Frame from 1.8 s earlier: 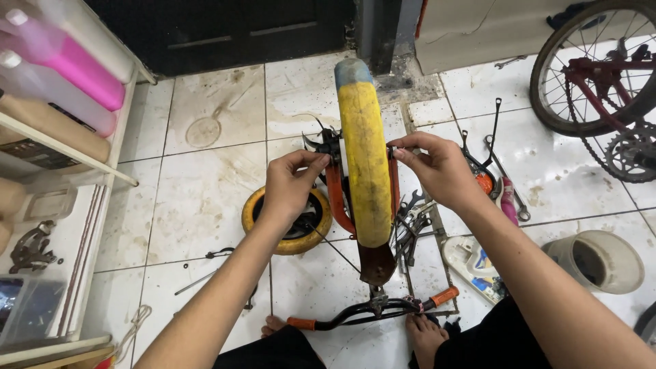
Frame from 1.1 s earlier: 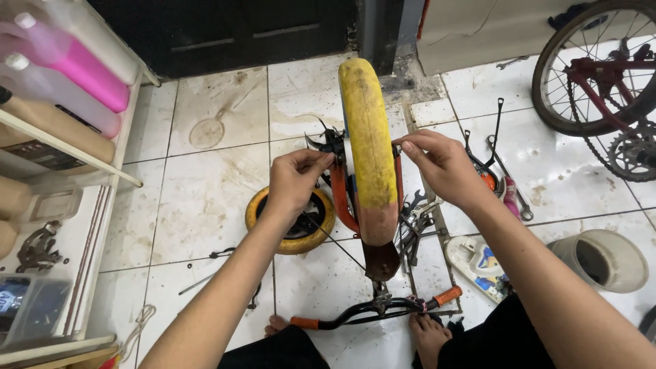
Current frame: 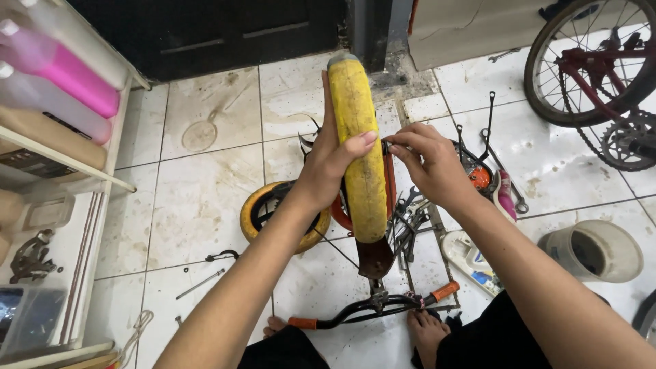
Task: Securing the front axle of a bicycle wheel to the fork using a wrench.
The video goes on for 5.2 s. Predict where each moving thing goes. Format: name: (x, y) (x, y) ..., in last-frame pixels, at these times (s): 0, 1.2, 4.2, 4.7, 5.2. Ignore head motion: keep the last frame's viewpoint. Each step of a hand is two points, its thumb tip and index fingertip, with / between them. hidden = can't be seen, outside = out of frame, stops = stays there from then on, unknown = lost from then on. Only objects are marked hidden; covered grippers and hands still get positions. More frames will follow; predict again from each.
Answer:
small metal axle nut: (390, 147) (386, 142) (370, 128) stops
left hand: (369, 142)/(333, 71) (364, 143)/(338, 91) unknown
right hand: (392, 146)/(387, 141) (392, 157)/(387, 147) (414, 232)/(425, 233) (420, 241)/(426, 242) (427, 239)/(427, 239)

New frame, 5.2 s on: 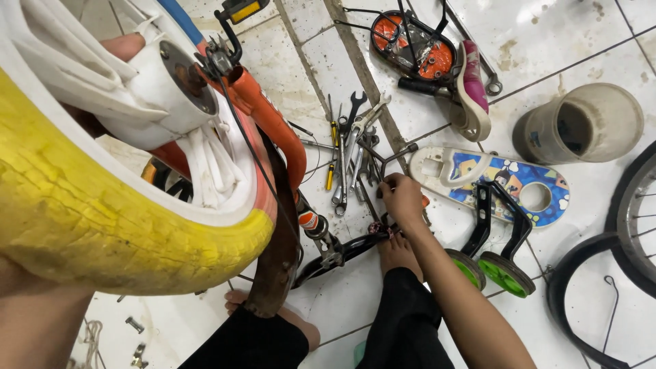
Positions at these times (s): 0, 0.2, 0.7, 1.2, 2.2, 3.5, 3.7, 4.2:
long offset ring wrench: (380, 187) (382, 183) (384, 183) (288, 258) (285, 281) (301, 294) (294, 330) outside
small metal axle nut: (218, 60) (218, 60) (218, 60) (218, 60) (257, 97) (242, 90) (239, 97) (233, 102)
right hand: (382, 186)/(384, 183) (381, 183)/(378, 183) (382, 180)/(374, 209) (274, 240)/(295, 306) (237, 247)/(252, 297) (297, 367)/(250, 225) outside/(245, 246) outside/(255, 263)

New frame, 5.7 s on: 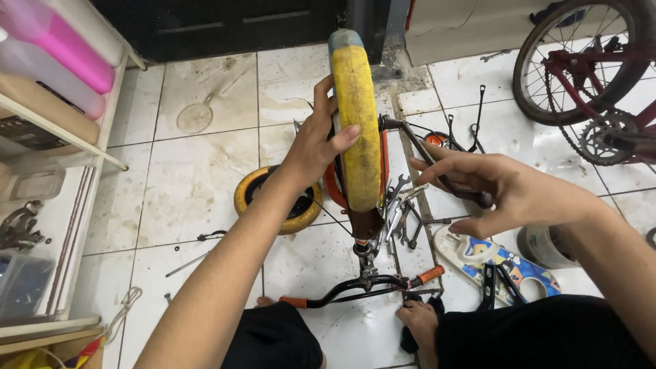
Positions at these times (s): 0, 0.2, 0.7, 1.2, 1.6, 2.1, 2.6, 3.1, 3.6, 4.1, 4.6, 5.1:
long offset ring wrench: (433, 164) (433, 164) (443, 115) (406, 50) (391, 53) (398, 57) (394, 75) (392, 100) (389, 109) (387, 111) (386, 115) (392, 90)
left hand: (359, 134)/(338, 72) (360, 138)/(338, 74) (364, 144)/(343, 76) (362, 147)/(343, 75) (362, 147)/(341, 77) (364, 149)/(343, 76) (364, 149)/(342, 77) (368, 156)/(348, 82) (366, 154)/(347, 84) (364, 156)/(345, 83) stops
right hand: (465, 230)/(426, 188) (445, 219)/(433, 197) (436, 129)/(424, 124) (400, 28)/(399, 40) (385, 37)/(379, 41) (396, 35)/(389, 41) (390, 56)/(397, 43) (392, 94)/(383, 84) (382, 94)/(376, 83) (375, 85)/(375, 89) (354, 89)/(357, 103) (388, 81)/(390, 74)

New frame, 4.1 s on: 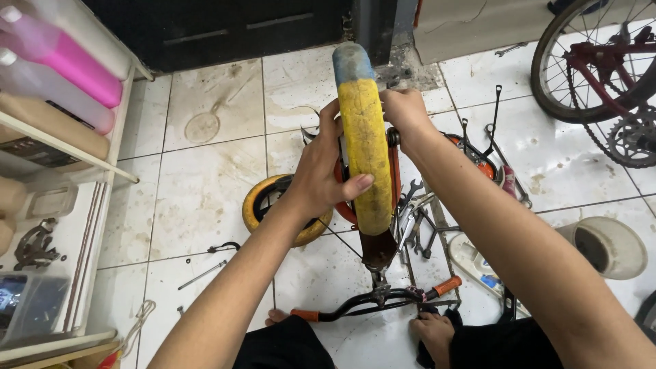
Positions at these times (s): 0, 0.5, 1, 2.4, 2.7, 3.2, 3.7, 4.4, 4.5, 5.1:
long offset ring wrench: (394, 123) (393, 130) (398, 102) (407, 73) (408, 77) (401, 98) (405, 125) (415, 172) (415, 178) (437, 194)
right hand: (380, 97)/(381, 100) (358, 104)/(362, 118) (394, 93)/(396, 85) (402, 55)/(392, 58) (406, 65)/(407, 61) (410, 89)/(394, 79) (414, 133)/(394, 108) (414, 180)/(413, 185) (413, 186)/(411, 195) (431, 177)/(410, 191)

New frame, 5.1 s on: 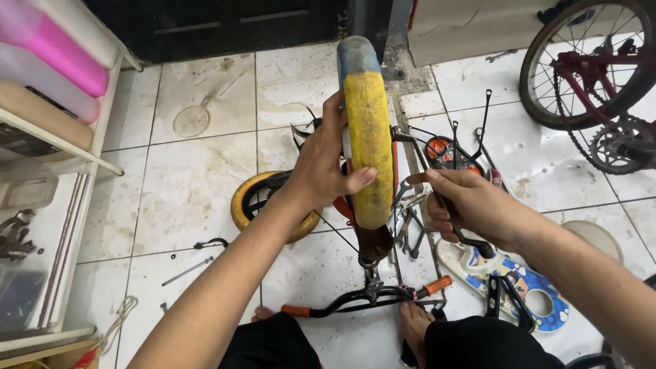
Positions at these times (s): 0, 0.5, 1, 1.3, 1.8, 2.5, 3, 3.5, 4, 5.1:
long offset ring wrench: (436, 188) (454, 163) (457, 145) (450, 114) (472, 116) (463, 78) (461, 61) (446, 58) (433, 51) (406, 83)
left hand: (375, 174)/(352, 91) (378, 179)/(351, 89) (376, 179)/(352, 90) (378, 177)/(352, 89) (379, 186)/(356, 93) (333, 115)/(338, 97) (329, 116)/(334, 145) (327, 121)/(340, 139) (327, 123)/(345, 140) (324, 119)/(345, 137)
right hand: (431, 170)/(409, 184) (438, 138)/(420, 160) (447, 157)/(436, 144) (444, 111)/(434, 116) (461, 93)/(440, 117) (471, 26)/(449, 72) (473, 5)/(471, 59) outside/(456, 52) (427, 3)/(433, 52) (408, 59)/(411, 50)

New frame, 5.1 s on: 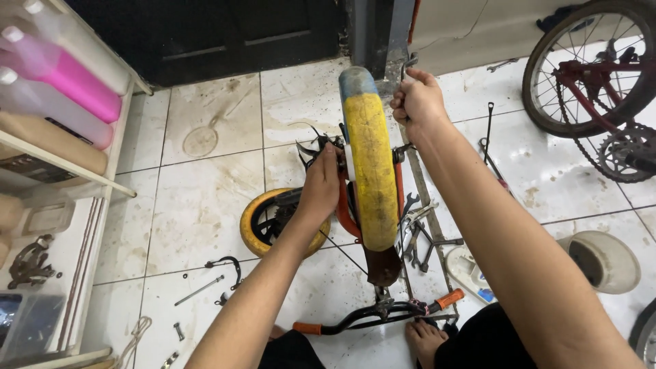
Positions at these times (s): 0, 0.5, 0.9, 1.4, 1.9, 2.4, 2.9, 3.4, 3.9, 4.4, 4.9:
long offset ring wrench: (405, 105) (400, 118) (406, 124) (402, 142) (420, 167) (412, 195) (418, 194) (422, 172) (429, 181) (434, 197) (429, 204)
left hand: (326, 145)/(348, 160) (328, 145)/(348, 159) (353, 153)/(356, 140) (362, 161)/(358, 142) (360, 162)/(355, 144) (364, 173)/(353, 147) (368, 169)/(357, 149) (366, 168)/(355, 147) (359, 163)/(350, 145) (331, 171)/(334, 161) (333, 167)/(334, 159)
right hand: (406, 82)/(408, 74) (396, 103)/(390, 92) (408, 112)/(400, 99) (411, 139)/(401, 125) (431, 167)/(417, 147) (416, 221)/(405, 183) (407, 200)/(402, 197) (419, 168)/(412, 189) (426, 162)/(423, 190) (427, 170)/(422, 200) (413, 180)/(417, 208)

